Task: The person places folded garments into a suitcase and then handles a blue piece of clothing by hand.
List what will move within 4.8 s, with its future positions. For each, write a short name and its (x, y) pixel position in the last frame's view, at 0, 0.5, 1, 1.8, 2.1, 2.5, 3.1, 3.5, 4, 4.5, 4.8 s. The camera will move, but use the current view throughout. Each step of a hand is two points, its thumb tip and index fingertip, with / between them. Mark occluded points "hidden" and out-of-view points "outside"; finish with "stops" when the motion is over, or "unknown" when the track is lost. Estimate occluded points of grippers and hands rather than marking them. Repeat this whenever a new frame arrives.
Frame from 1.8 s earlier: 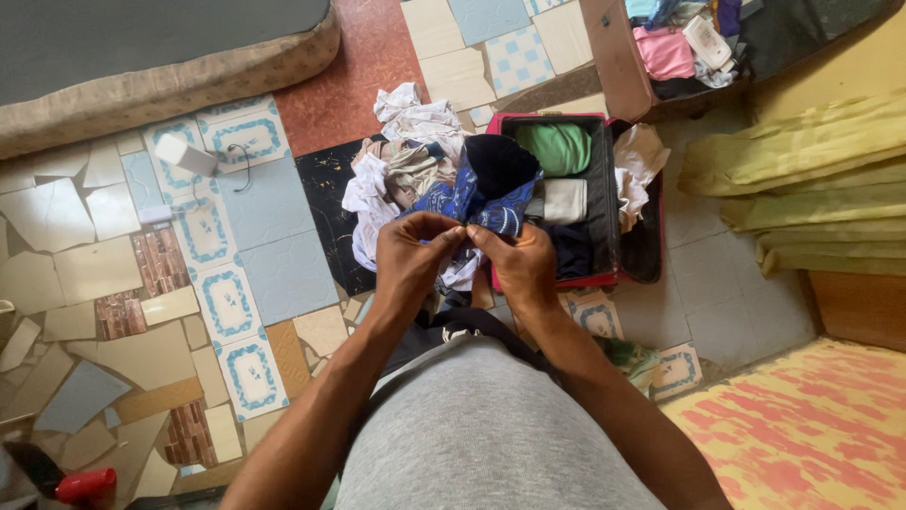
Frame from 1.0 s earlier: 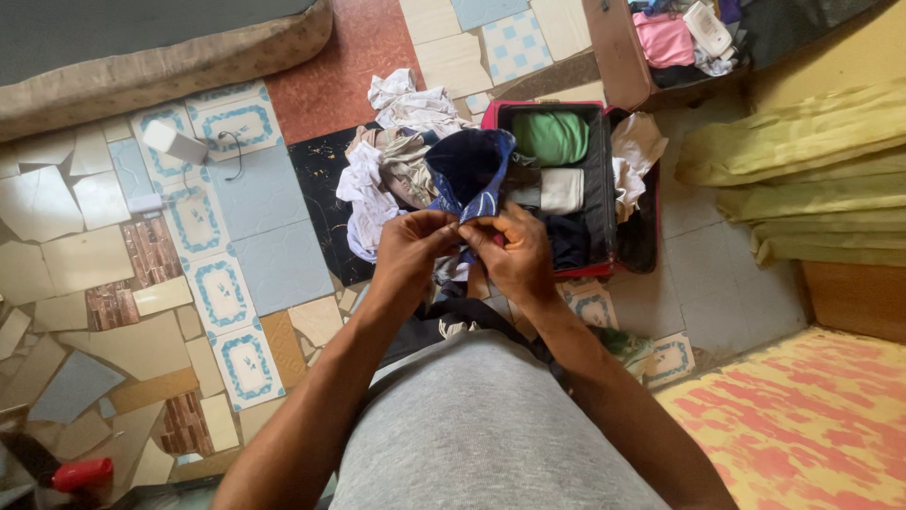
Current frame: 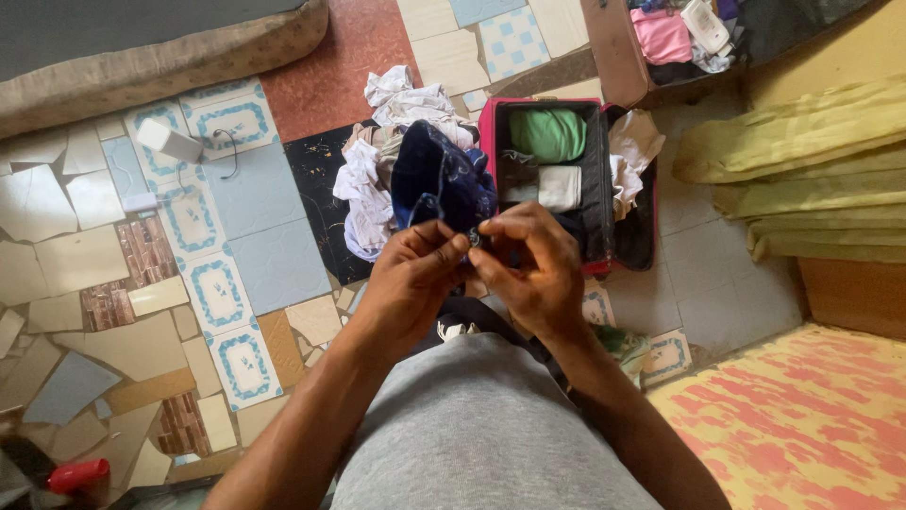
blue patterned shirt: (440, 184) (438, 194) (436, 188) (424, 175) (428, 183) (433, 190) (449, 208) (446, 203) (435, 192) (441, 190) (449, 177)
left hand: (459, 236)/(468, 243) (462, 253)/(467, 256) (456, 248)/(463, 252) (464, 238)/(457, 249) (469, 248)/(463, 251) (463, 254)/(459, 256) (451, 249)/(462, 250) (477, 255)/(485, 250) (465, 235)/(471, 232) (475, 240)/(481, 237) (473, 216)/(474, 229)
right hand: (474, 250)/(485, 228) (482, 263)/(489, 247) (479, 256)/(485, 245) (472, 252)/(471, 242) (485, 252)/(475, 234) (479, 255)/(477, 247) (474, 271)/(480, 263) (506, 253)/(484, 240) (480, 258)/(488, 242) (474, 252)/(498, 247) (485, 231)/(488, 238)

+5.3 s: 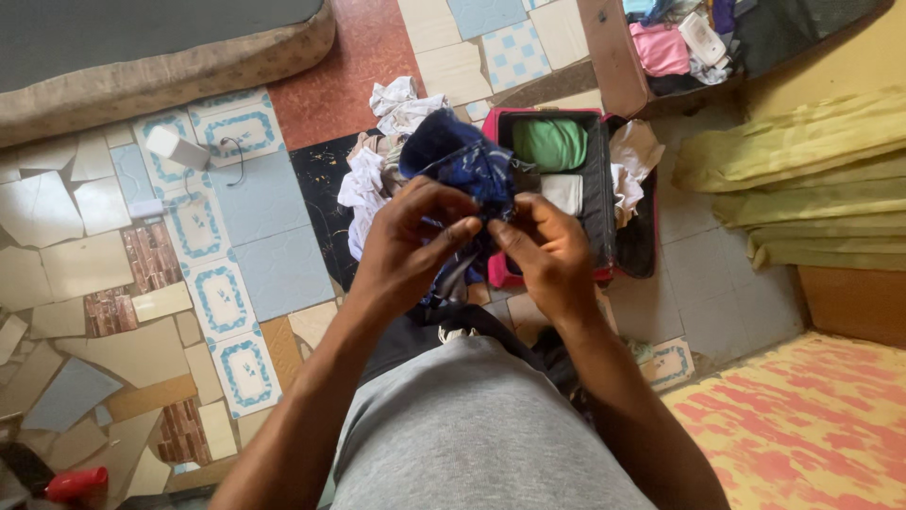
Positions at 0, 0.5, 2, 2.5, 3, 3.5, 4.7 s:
blue patterned shirt: (460, 170) (478, 164) (453, 149) (481, 193) (474, 191) (444, 195) (462, 189)
left hand: (477, 228)/(472, 215) (473, 259)/(469, 248) (449, 183)/(455, 179) (476, 240)/(466, 234) (464, 236)/(462, 237) (463, 234)/(462, 235) (462, 226)/(468, 226)
right hand: (498, 225)/(491, 214) (531, 195)/(528, 176) (472, 241)/(466, 233) (494, 237)/(477, 228) (477, 244)/(470, 230) (494, 239)/(482, 226) (487, 235)/(480, 235)

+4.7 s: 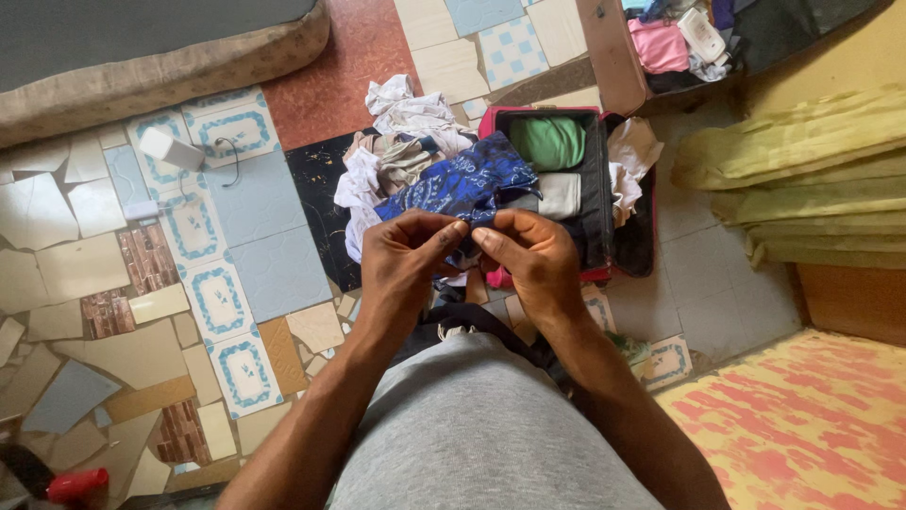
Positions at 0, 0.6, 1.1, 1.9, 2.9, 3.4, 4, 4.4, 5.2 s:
blue patterned shirt: (460, 188) (454, 190) (462, 198) (473, 204) (468, 197) (448, 174) (446, 173) (434, 166) (438, 172)
left hand: (460, 225)/(466, 225) (460, 224)/(464, 226) (464, 234)/(466, 234) (485, 243)/(488, 251) (476, 241)/(486, 247) (457, 218)/(464, 215) (442, 213)/(448, 211) (434, 210)/(440, 206) (429, 203)/(434, 200)
right hand: (485, 235)/(478, 235) (490, 233)/(479, 231) (480, 246)/(481, 237) (498, 257)/(505, 252) (490, 247)/(496, 236) (468, 266)/(470, 246) (459, 257)/(469, 234) (463, 263)/(475, 232) (480, 259)/(470, 245)

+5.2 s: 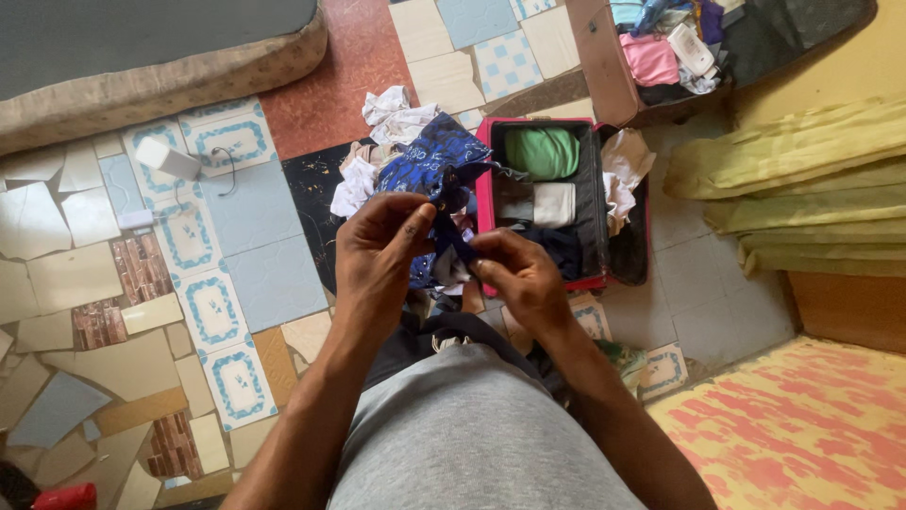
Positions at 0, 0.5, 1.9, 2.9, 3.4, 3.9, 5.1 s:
blue patterned shirt: (436, 177) (447, 188) (452, 220) (425, 220) (444, 229) (436, 219) (435, 220)
left hand: (427, 209)/(433, 205) (429, 205)/(436, 203) (440, 268)/(446, 244) (427, 254)/(429, 239) (436, 253)/(448, 250) (443, 260)/(440, 250) (448, 260)/(443, 254)
right hand: (479, 264)/(468, 250) (491, 259)/(481, 258) (493, 223)/(487, 222) (462, 251)/(462, 252) (462, 247)/(458, 246) (468, 242)/(467, 240) (465, 255)/(462, 255)

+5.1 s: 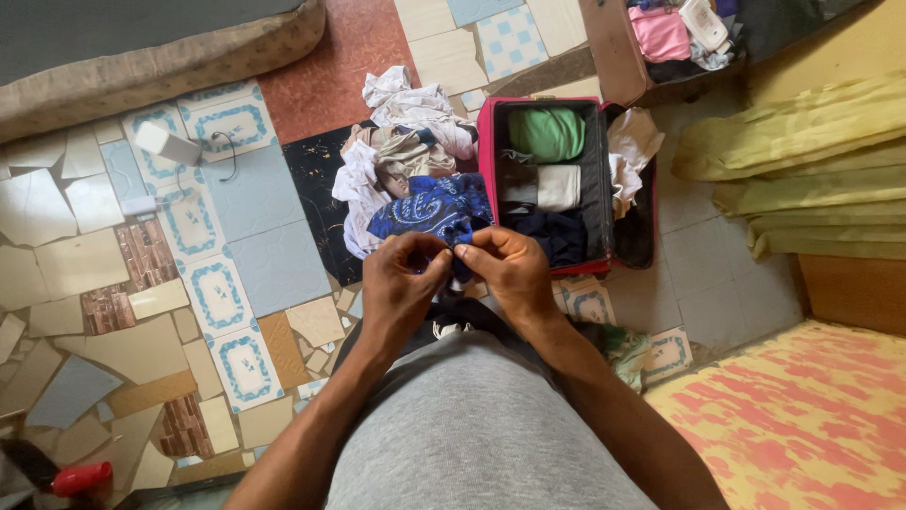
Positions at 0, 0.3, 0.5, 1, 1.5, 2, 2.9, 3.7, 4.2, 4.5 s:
blue patterned shirt: (433, 213) (441, 209) (436, 211) (428, 223) (437, 219) (439, 207) (434, 203) (417, 198) (411, 200) (415, 205)
left hand: (446, 253)/(442, 247) (444, 249)/(444, 248) (445, 248)/(444, 247) (454, 262)/(456, 257) (469, 262)/(474, 265) (468, 251)/(472, 255) (439, 228)/(444, 232) (421, 206)/(428, 209) (418, 210)/(424, 214) (406, 206)/(410, 212)
right hand: (464, 247)/(461, 247) (464, 258)/(460, 256) (470, 255)/(459, 254) (465, 261)/(467, 258) (468, 270)/(478, 265) (498, 244)/(491, 242) (455, 278)/(468, 255) (483, 255)/(472, 232) (467, 255)/(462, 238) (470, 265)/(462, 248)

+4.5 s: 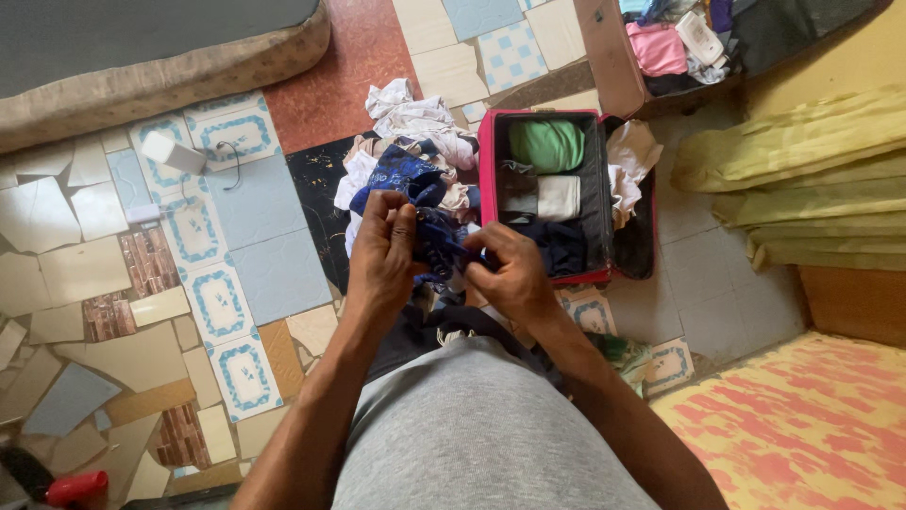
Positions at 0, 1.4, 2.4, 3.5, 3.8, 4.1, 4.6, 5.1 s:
blue patterned shirt: (420, 205) (454, 229) (439, 232) (433, 218) (432, 217) (434, 218) (445, 216) (448, 216)
left hand: (412, 205)/(416, 212) (422, 278)/(410, 269) (456, 259)/(459, 260) (450, 246)/(455, 252) (449, 248)/(451, 253) (456, 252)/(457, 254) (470, 258)/(471, 256) (463, 251)/(469, 252)
right hand: (473, 265)/(466, 248) (517, 217)/(516, 214) (484, 249)/(476, 239) (479, 254)/(469, 245) (473, 259)/(464, 245) (465, 261)/(465, 253) (470, 263)/(479, 251) (466, 264)/(475, 260)

